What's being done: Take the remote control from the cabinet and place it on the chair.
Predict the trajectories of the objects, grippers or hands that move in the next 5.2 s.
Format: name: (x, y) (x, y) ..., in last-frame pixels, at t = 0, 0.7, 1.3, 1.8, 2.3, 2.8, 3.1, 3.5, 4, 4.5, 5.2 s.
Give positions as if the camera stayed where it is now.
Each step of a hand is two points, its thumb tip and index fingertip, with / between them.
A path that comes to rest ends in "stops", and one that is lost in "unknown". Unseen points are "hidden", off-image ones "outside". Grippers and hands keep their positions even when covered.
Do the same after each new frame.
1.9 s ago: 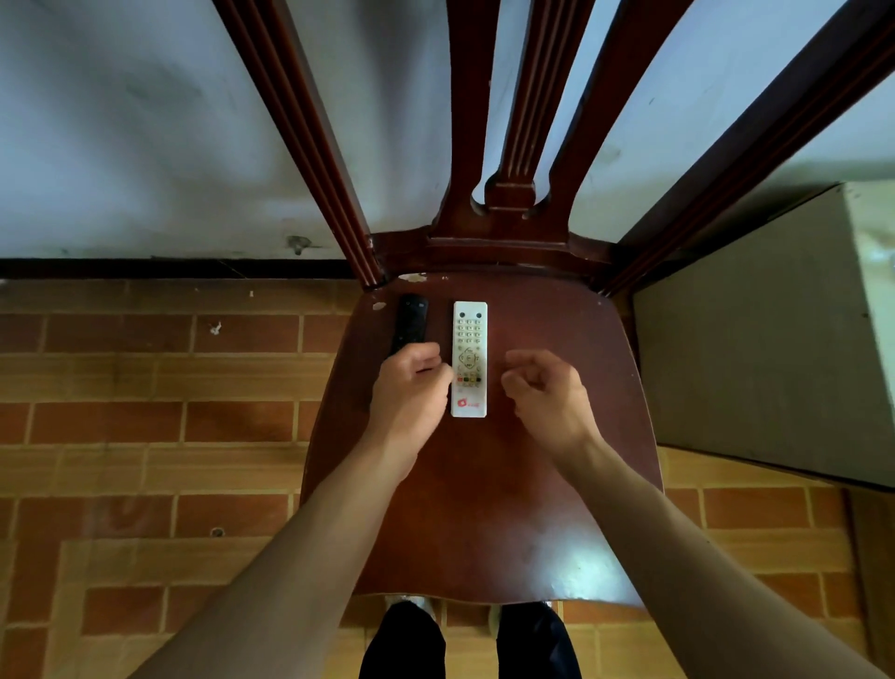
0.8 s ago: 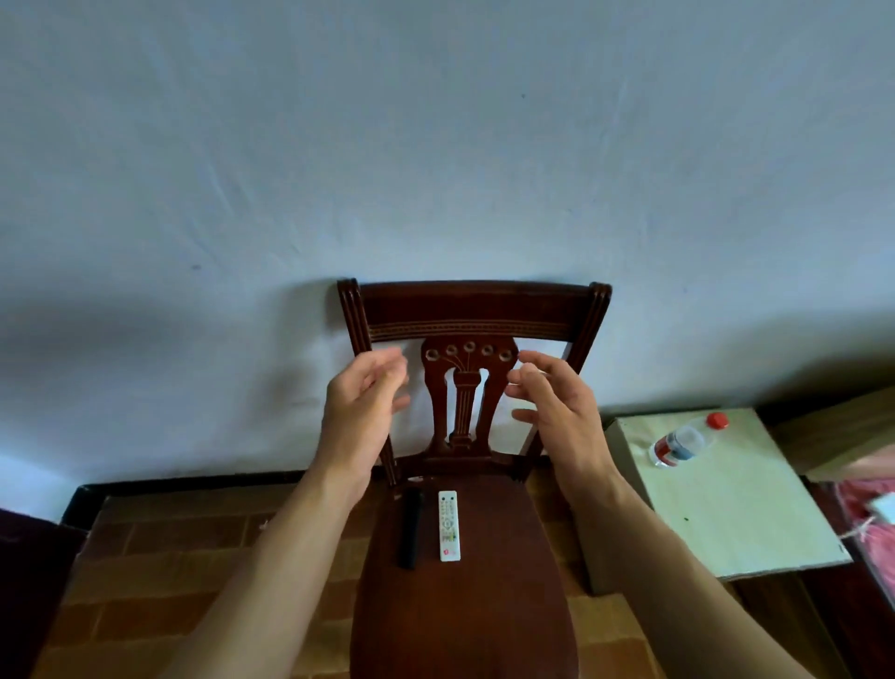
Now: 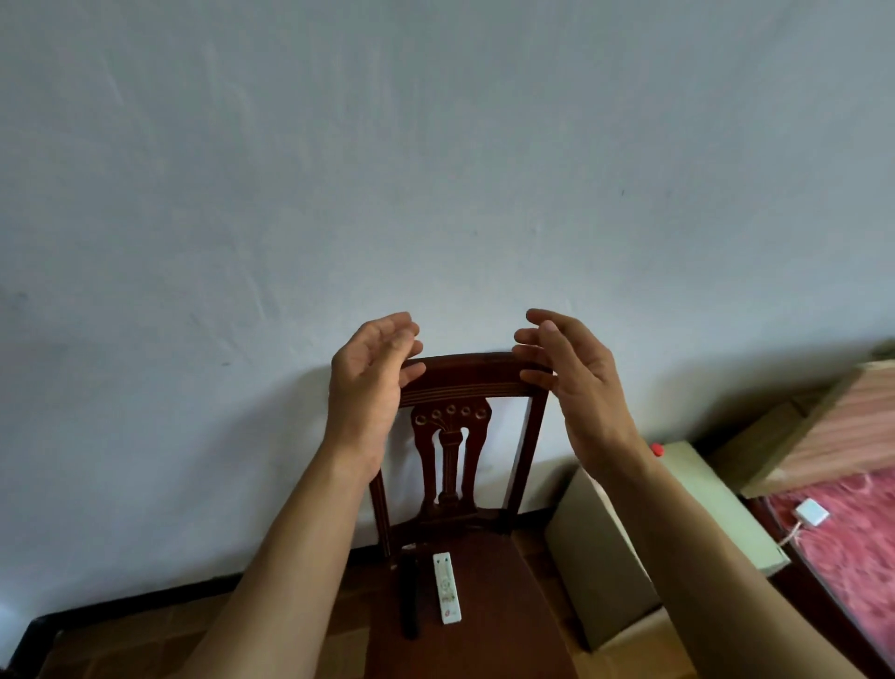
left hand: (404, 332)/(413, 322) (704, 333)/(713, 326) outside outside unknown
right hand: (547, 324)/(527, 315) outside outside outside unknown

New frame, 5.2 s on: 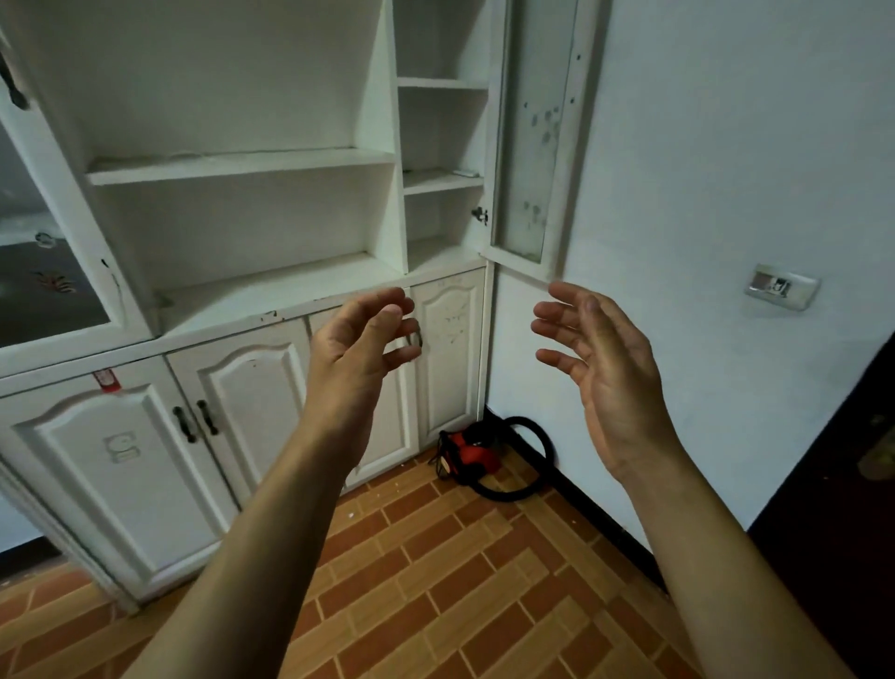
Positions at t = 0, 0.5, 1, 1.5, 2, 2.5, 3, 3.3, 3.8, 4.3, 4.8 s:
left hand: (388, 312)/(406, 296) (382, 223)/(392, 214) (428, 209)/(436, 202) (465, 177)/(469, 174) (451, 156)/(455, 151) (430, 154)/(436, 152) (454, 150)/(458, 148) (455, 148)/(457, 147) (460, 154)/(462, 157) (461, 160)/(463, 164) (462, 167)/(460, 159)
right hand: (584, 301)/(549, 291) (514, 218)/(495, 218) (523, 198)/(507, 196) (541, 169)/(526, 168) (501, 144)/(492, 144) (476, 142)/(468, 143) (485, 137)/(478, 139) (482, 141)/(473, 145) (462, 164)/(464, 159) (462, 166)/(468, 167) (459, 172)/(464, 164)

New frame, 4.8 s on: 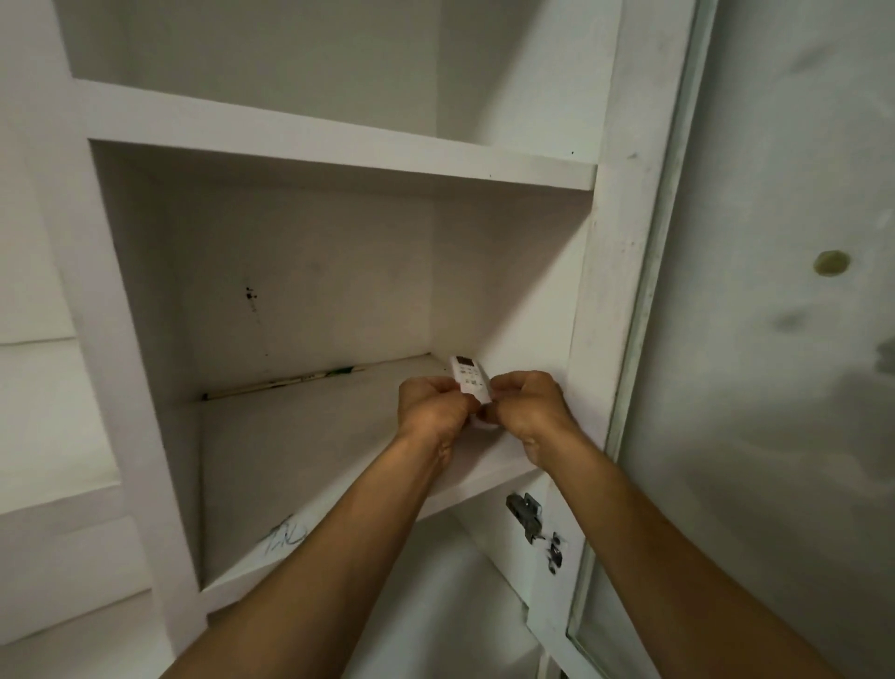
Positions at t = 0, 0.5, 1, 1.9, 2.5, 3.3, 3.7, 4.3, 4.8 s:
white remote control with display screen: (473, 384) (468, 361) (488, 357) (665, 382) outside hidden hidden hidden hidden
left hand: (484, 412)/(480, 390) (466, 392)/(448, 359) (482, 418)/(480, 362) (643, 432)/(627, 375) outside unknown
right hand: (475, 425)/(490, 388) (477, 405)/(489, 354) (511, 400)/(517, 353) (668, 431)/(687, 385) unknown

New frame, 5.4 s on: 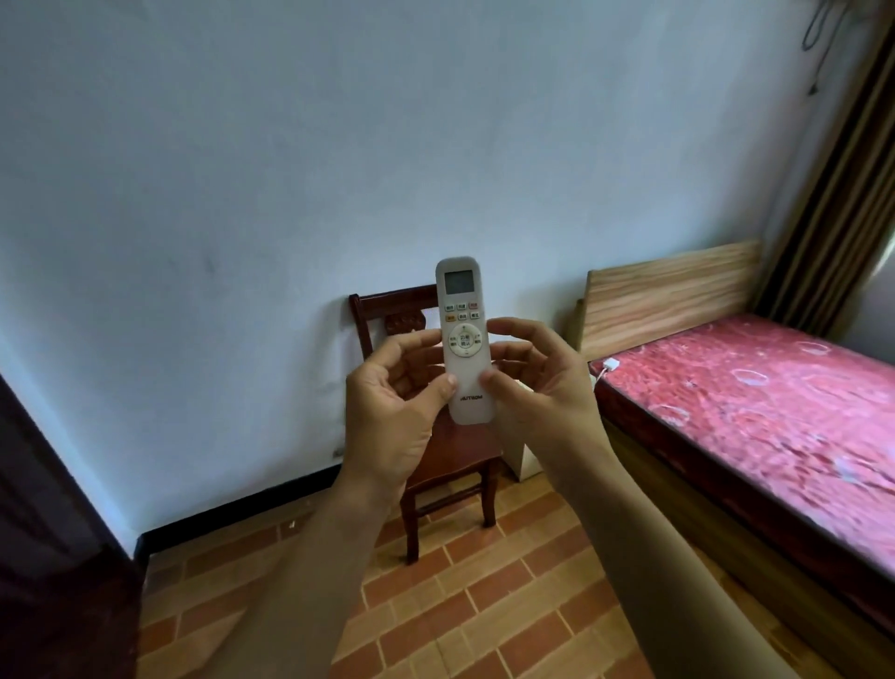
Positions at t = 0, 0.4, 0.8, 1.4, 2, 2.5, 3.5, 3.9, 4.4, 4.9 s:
white remote control with display screen: (466, 340) (427, 269) (457, 262) (506, 237) (459, 209) (443, 229) (438, 339) (438, 386) (442, 413) (444, 416)
left hand: (456, 374)/(445, 334) (424, 299)/(415, 269) (453, 287)/(446, 263) (501, 257)/(496, 238) (458, 224)/(453, 209) (440, 243)/(437, 231) (437, 346)/(429, 341) (437, 395)/(433, 388) (441, 419)/(439, 412) (442, 420)/(440, 415)
right hand: (481, 369)/(485, 325) (443, 296)/(445, 262) (467, 284)/(469, 256) (511, 256)/(512, 233) (466, 226)/(466, 208) (450, 245)/(448, 229) (445, 346)/(442, 338) (447, 393)/(441, 385) (451, 420)/(445, 412) (451, 423)/(447, 418)

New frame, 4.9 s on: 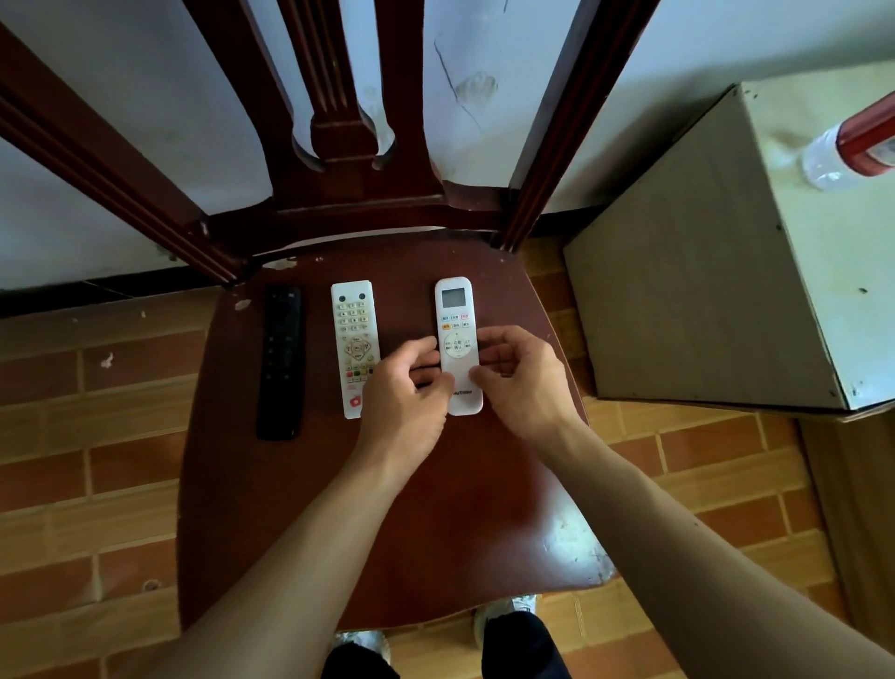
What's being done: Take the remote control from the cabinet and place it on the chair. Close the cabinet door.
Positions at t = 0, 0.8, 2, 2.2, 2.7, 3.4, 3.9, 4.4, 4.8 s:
left hand: (445, 371)/(444, 332) (426, 292)/(423, 279) unknown
right hand: (477, 371)/(474, 337) (518, 310)/(510, 303) unknown

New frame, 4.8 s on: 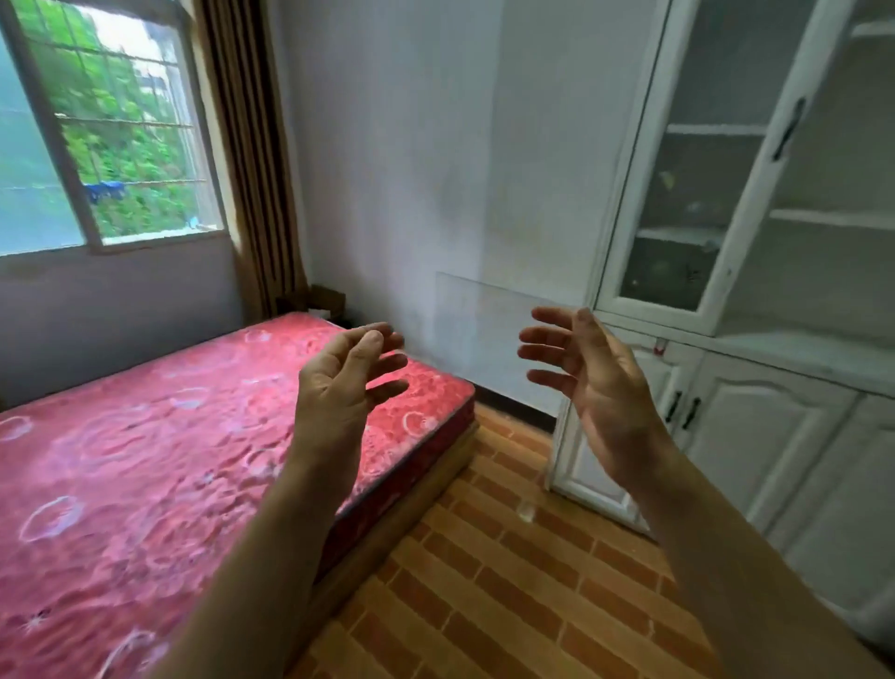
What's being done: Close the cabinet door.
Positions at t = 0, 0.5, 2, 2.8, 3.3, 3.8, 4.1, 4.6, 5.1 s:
left hand: (369, 337)/(390, 332) (775, 346)/(783, 339) outside outside outside outside outside outside outside
right hand: (582, 305)/(532, 313) outside outside outside outside outside outside outside outside

